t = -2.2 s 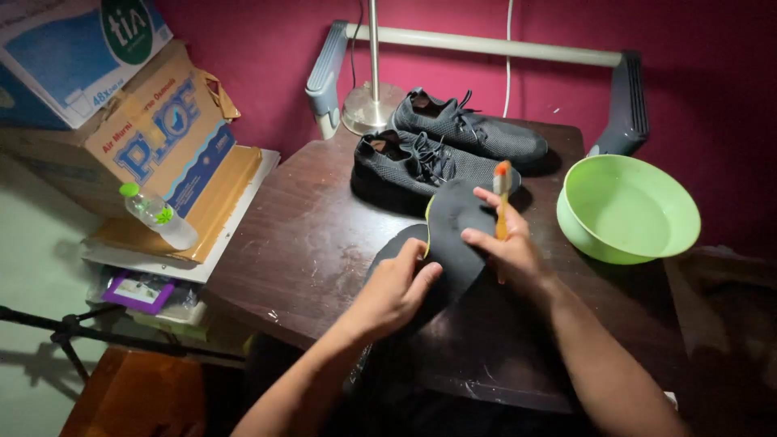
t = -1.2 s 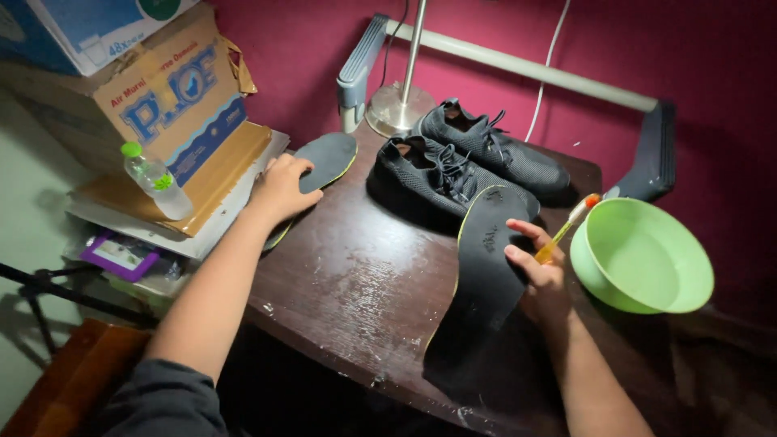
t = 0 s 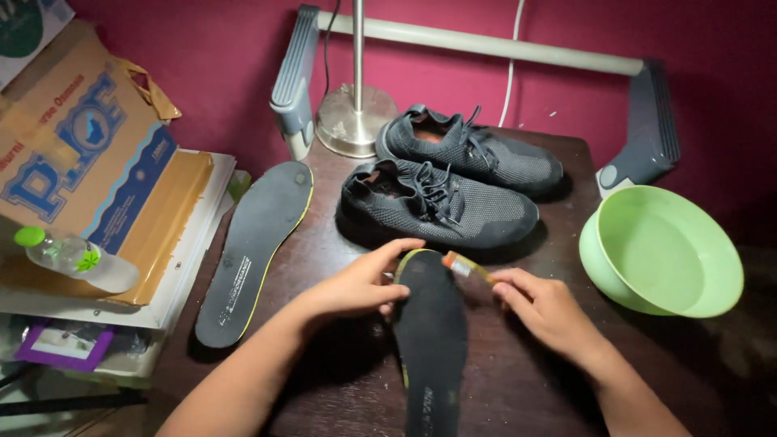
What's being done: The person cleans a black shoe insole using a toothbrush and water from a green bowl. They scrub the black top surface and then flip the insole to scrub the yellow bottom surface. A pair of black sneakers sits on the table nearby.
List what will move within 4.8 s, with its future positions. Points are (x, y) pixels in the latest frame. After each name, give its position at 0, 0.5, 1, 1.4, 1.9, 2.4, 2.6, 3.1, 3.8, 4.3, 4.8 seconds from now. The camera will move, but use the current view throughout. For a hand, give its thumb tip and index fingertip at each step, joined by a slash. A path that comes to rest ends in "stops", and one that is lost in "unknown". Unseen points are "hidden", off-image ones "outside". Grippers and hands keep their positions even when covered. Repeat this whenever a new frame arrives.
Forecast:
black insole with yellow underside: (432, 346) (427, 333) (441, 341) (444, 352) (454, 358) (458, 323) (447, 321) (444, 311) (462, 299) (454, 295) (469, 285)
yellow toothbrush: (492, 280) (502, 290) (512, 299) stops
left hand: (405, 294)/(426, 247) (401, 269)/(418, 239) (441, 288)/(439, 259) (443, 273)/(440, 280) (424, 255)/(414, 297) (453, 296)/(446, 299) (428, 264)/(423, 300) (417, 259)/(406, 288) (444, 285)/(424, 313) (442, 275)/(438, 303) (447, 290)/(444, 316)
right hand: (500, 291)/(489, 282) (483, 297)/(479, 259) (455, 312)/(451, 315) (467, 297)/(455, 330) (470, 287)/(464, 317) (487, 279)/(467, 304) (468, 292)/(449, 298) (465, 308)/(441, 316) (473, 304)/(457, 286) (455, 312)/(463, 349) (468, 301)/(482, 340)

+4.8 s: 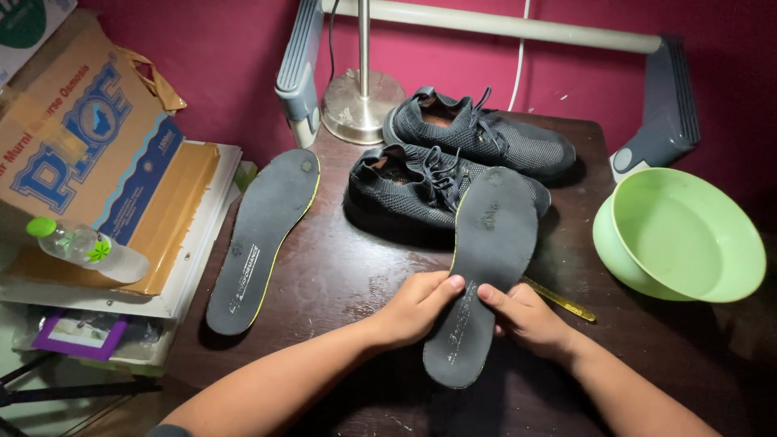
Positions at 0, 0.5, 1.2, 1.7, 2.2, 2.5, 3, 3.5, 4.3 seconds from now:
black insole with yellow underside: (483, 272) (478, 266) (487, 252) (479, 261) (473, 244) (486, 239) (494, 285) (460, 258) (475, 270)
left hand: (460, 278)/(458, 305) (466, 290)/(461, 298) (471, 301)/(460, 315) (463, 355)/(478, 334) (473, 322)/(475, 295) (467, 298)/(463, 306) (477, 329)/(457, 246) (468, 292)/(458, 278) (462, 286)/(438, 305)
right hand: (482, 288)/(498, 327) (475, 297)/(476, 330) (479, 304)/(479, 329) (468, 356)/(470, 340) (480, 299)/(474, 317) (466, 339)/(469, 325) (433, 372)/(443, 315) (466, 315)/(464, 319) (479, 286)/(471, 309)

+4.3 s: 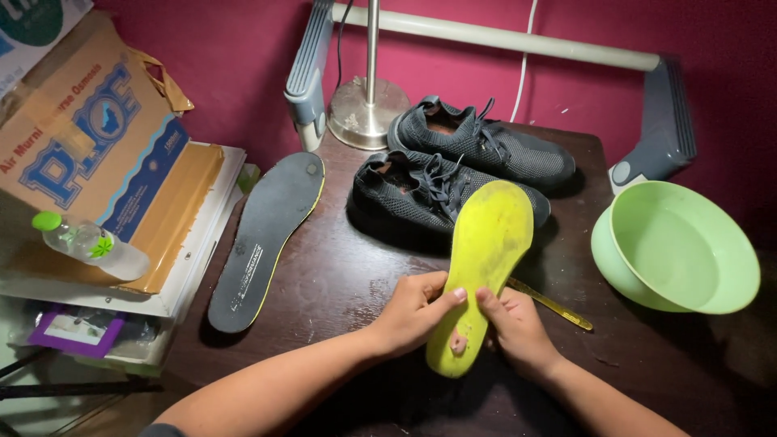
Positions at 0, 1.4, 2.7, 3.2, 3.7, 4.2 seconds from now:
black insole with yellow underside: (478, 274) (472, 310) (464, 347) (452, 338) (443, 354) (443, 354)
yellow toothbrush: (537, 296) (537, 296) (537, 296) (537, 296) (510, 277) (522, 259)
left hand: (464, 291)/(440, 309) (462, 286)/(465, 276) (444, 259)/(443, 287) (457, 317)/(453, 321) (429, 268)/(395, 272) (438, 277)/(444, 269)
right hand: (480, 292)/(472, 315) (481, 317)/(454, 314) (482, 298)/(468, 305) (470, 331)/(476, 286) (512, 279)/(516, 262) (534, 271)/(530, 261)

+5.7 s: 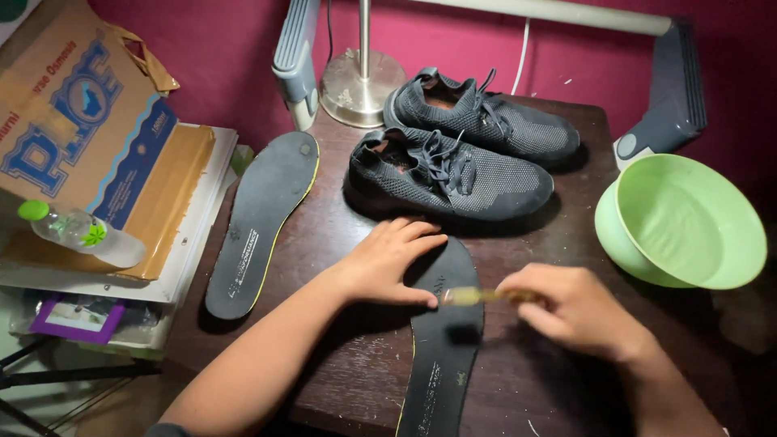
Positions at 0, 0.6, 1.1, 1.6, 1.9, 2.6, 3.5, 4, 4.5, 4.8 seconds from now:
yellow toothbrush: (507, 295) (498, 270) (502, 259) (481, 269) (491, 253) (483, 256) (476, 278) (483, 306) (506, 274) (502, 321)
left hand: (436, 308)/(445, 239) (428, 330)/(443, 232) (423, 329)/(441, 232) (412, 317)/(429, 236) (413, 320)/(431, 237) (414, 327)/(433, 236) stops
right hand: (523, 308)/(502, 298) (493, 276)/(488, 271) (521, 271)/(499, 251) (504, 290)/(482, 264) (508, 269)/(495, 243) (505, 272)/(479, 249) (511, 289)/(480, 275) (514, 311)/(486, 308) (529, 283)/(508, 275) (530, 323)/(504, 327)

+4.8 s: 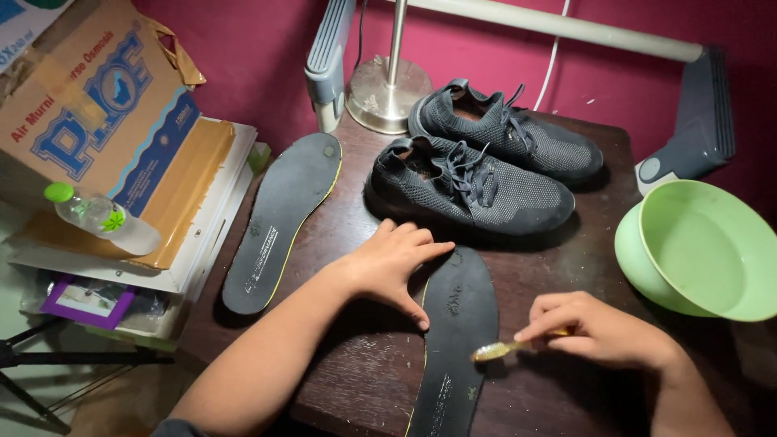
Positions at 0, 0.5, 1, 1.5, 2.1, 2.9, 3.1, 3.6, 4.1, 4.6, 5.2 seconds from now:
yellow toothbrush: (528, 341) (534, 333) (549, 281) (553, 272) (500, 297) (483, 308) (494, 291) (504, 281) (523, 266) (497, 287) (525, 271)
right hand: (543, 342)/(516, 345) (539, 338)/(519, 338) (560, 293)/(536, 278) (556, 285)/(541, 265) (511, 310)/(482, 287) (492, 319)/(464, 301) (505, 308)/(476, 287) (503, 292)/(480, 272) (520, 274)/(504, 259) (501, 297)/(479, 283) (528, 280)/(510, 266)

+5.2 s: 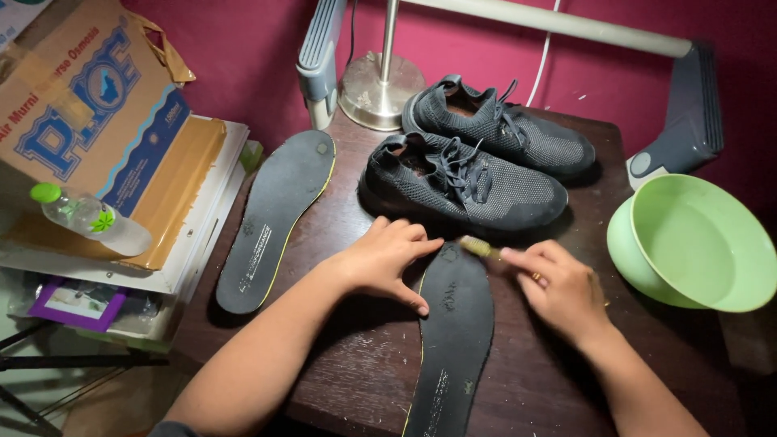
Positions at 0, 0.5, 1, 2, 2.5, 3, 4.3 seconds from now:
yellow toothbrush: (520, 266) (517, 310) (537, 274) (522, 319) (523, 337) (497, 341) (486, 334)
left hand: (424, 319)/(438, 244) (424, 317)/(442, 243) (425, 316)/(443, 242) (427, 317)/(444, 243) (425, 315)/(442, 242) (425, 316)/(442, 243) (439, 279)/(441, 241)
right hand: (522, 274)/(505, 261) (526, 316)/(503, 312) (539, 284)/(525, 273) (547, 322)/(508, 320) (528, 340)/(508, 342) (501, 348)/(480, 344) (505, 344)/(470, 334)

